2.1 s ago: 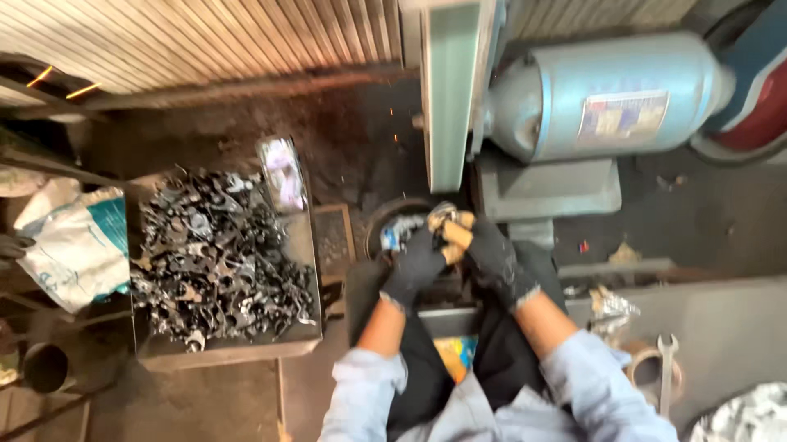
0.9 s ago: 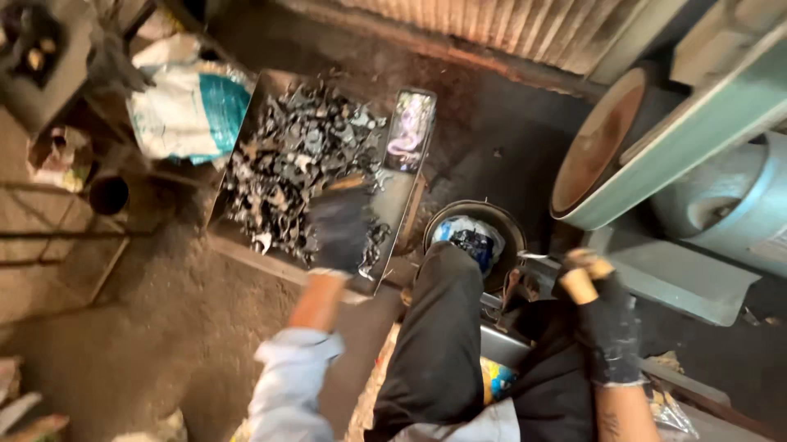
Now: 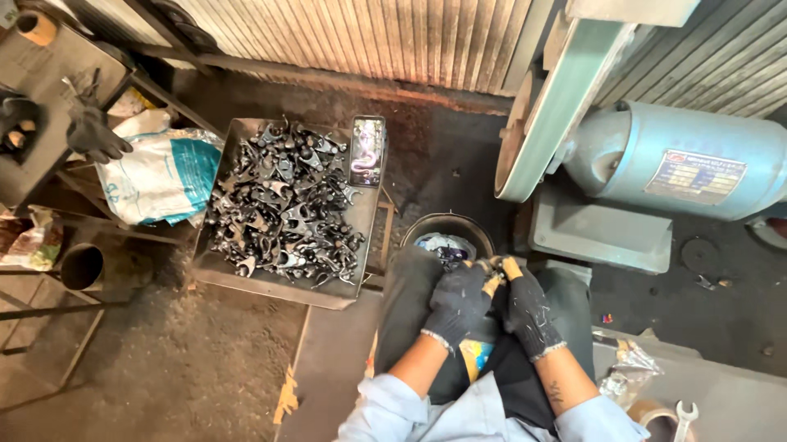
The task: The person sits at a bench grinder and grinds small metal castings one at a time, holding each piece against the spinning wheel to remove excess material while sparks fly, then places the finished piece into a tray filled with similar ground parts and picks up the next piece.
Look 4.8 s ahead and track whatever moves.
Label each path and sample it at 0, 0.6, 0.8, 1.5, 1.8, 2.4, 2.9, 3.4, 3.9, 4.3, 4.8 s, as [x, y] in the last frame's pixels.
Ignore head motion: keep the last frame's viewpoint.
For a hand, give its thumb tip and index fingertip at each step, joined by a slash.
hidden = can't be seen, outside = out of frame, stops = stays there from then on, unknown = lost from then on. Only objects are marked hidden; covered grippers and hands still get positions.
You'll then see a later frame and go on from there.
small forked metal casting: [494, 265] [494, 219] [519, 219] [513, 244] [503, 219] [497, 222] [503, 222] [504, 251] [504, 225] [507, 240] [504, 223]
left hand: [494, 277]/[483, 263] [494, 227]/[495, 221] [505, 229]/[500, 222] [505, 255]/[501, 244] [492, 230]/[488, 227] [511, 231]/[512, 232] [495, 222]/[494, 225] [500, 277]/[490, 255] [499, 226]/[511, 230] [505, 262]/[500, 227] [496, 224]/[510, 221]
right hand: [505, 257]/[489, 259] [497, 226]/[491, 222] [525, 225]/[516, 226] [516, 243]/[526, 228] [504, 211]/[496, 219] [511, 229]/[501, 223] [510, 223]/[502, 228] [505, 257]/[503, 252] [491, 233]/[492, 219] [505, 251]/[497, 243] [507, 234]/[501, 225]

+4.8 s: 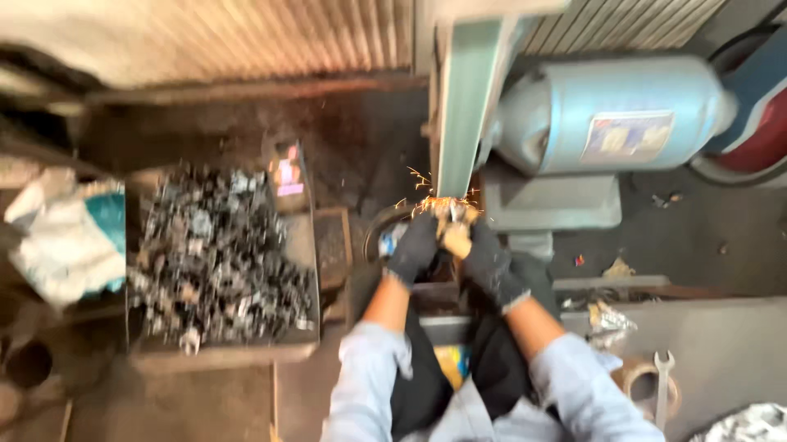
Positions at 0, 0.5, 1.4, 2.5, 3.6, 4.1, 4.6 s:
small forked metal casting: [451, 211] [449, 222] [470, 206] hidden hidden hidden hidden
small forked metal casting: hidden hidden hidden [423, 300] [436, 288] [435, 278] [457, 262]
left hand: [444, 213]/[457, 206] [461, 263]/[461, 239] [476, 226]/[470, 221] [291, 183]/[292, 177] [317, 219]/[310, 211] [370, 246]/[351, 235] [456, 285]/[450, 282]
right hand: [455, 224]/[448, 215] [452, 254]/[446, 236] [486, 195]/[474, 193] [429, 326]/[432, 299] [436, 286]/[425, 292] [446, 264]/[433, 266] [467, 267]/[458, 247]

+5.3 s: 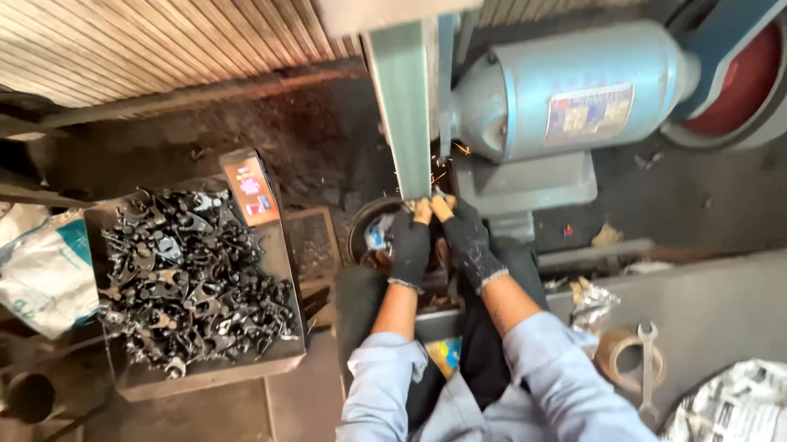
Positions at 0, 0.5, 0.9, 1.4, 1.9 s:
small forked metal casting: [427, 200] [446, 193] [438, 215] [426, 201] [424, 199]
left hand: [419, 205]/[423, 206] [442, 206]/[447, 198] [433, 233]/[428, 231] [427, 214]/[418, 213] [421, 208]/[426, 203]
right hand: [437, 207]/[429, 212] [452, 198]/[447, 185] [432, 223]/[432, 212] [428, 197]/[417, 205] [427, 204]/[419, 206]

